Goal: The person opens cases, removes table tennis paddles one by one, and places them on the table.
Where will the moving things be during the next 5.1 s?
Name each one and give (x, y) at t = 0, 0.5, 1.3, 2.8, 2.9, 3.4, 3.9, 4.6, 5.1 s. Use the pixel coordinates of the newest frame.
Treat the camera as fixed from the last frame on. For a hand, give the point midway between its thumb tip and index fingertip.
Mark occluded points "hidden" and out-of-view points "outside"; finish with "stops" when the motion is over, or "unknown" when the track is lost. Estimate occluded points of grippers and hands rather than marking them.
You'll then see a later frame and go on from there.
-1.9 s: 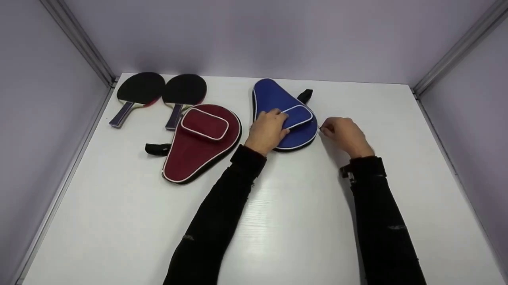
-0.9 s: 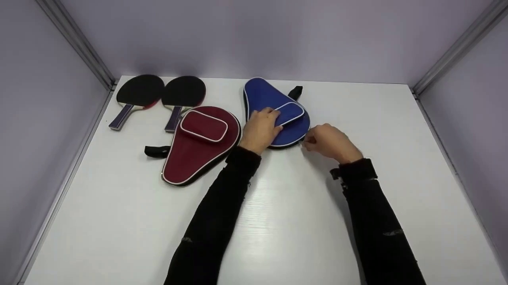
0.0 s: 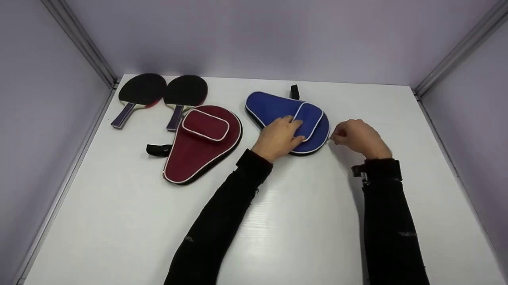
blue paddle case: (290, 121) (302, 129) (302, 129) (298, 109) (298, 109) (297, 109) (297, 108) (298, 109) (297, 113)
left hand: (302, 130) (316, 140) (299, 137) (297, 117) (296, 116) unknown
right hand: (332, 140) (348, 130) (347, 133) (337, 132) (335, 133) (326, 135) (319, 136) (318, 133) (327, 132)

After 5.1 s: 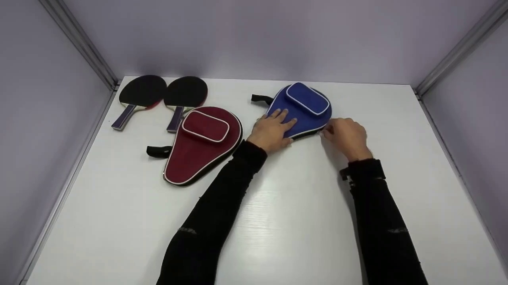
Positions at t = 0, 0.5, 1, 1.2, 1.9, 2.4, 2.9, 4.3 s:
blue paddle case: (297, 113) (302, 129) (301, 136) (300, 134) (297, 127) (295, 122) (290, 116) (284, 108)
left hand: (295, 130) (307, 152) (314, 172) (314, 170) (313, 161) (312, 155) (309, 147) (305, 138)
right hand: (326, 132) (335, 130) (333, 131) (333, 131) (331, 132) (328, 133) (324, 136) (317, 149)

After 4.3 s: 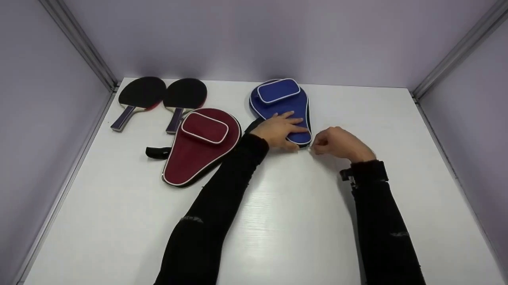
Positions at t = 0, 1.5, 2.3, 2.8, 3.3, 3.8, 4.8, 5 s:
blue paddle case: (283, 110) (281, 118) (280, 118) (280, 118) (280, 118) (280, 119) (293, 139) (299, 150)
left hand: (303, 140) (293, 126) (283, 120) unknown
right hand: (315, 151) (333, 134) (331, 142) (329, 148) (321, 150) (315, 148) (322, 130) (322, 131)

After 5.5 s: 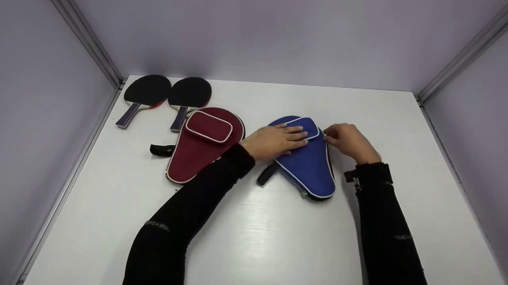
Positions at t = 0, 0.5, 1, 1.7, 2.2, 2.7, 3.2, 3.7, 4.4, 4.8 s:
blue paddle case: (303, 154) (291, 144) (289, 143) (290, 143) (285, 136) (284, 131) (283, 129) (280, 123) (270, 124) (265, 125)
left hand: (299, 146) (292, 130) (297, 142) (301, 167) (290, 159) (289, 141) (288, 131) (280, 117) (261, 99) (249, 97)
right hand: (324, 136) (319, 138) (319, 137) (323, 135) (322, 135) (318, 136) (313, 137) stops

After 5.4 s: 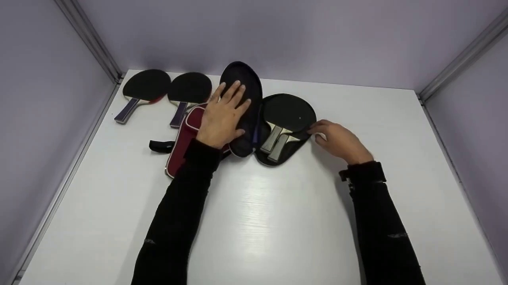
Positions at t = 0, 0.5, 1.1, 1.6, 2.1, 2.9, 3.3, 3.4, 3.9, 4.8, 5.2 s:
table tennis paddle with gray handle: (285, 118) (285, 118) (285, 118) (284, 116) (284, 116) (285, 113) (286, 109) (287, 108) (294, 103) (322, 89) (346, 83)
left hand: (249, 115) (249, 127) (249, 130) unknown
right hand: (312, 134) (308, 129) (283, 139) (272, 152) (271, 152) (278, 145) (281, 136) (285, 132) (301, 115) (343, 97) (368, 93)

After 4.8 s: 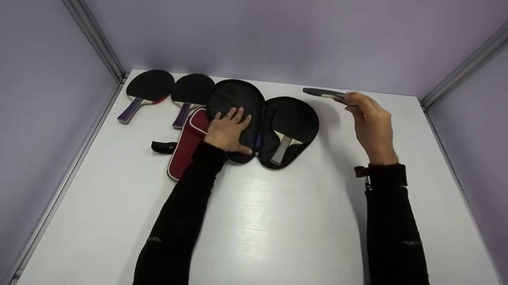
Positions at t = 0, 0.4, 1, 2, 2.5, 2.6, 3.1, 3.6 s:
table tennis paddle with gray handle: (326, 94) (350, 89) (384, 91) (400, 106) (404, 107) stops
right hand: (347, 102) (371, 99) (408, 102) (425, 109) (437, 110) (437, 112) (432, 117) (416, 128)

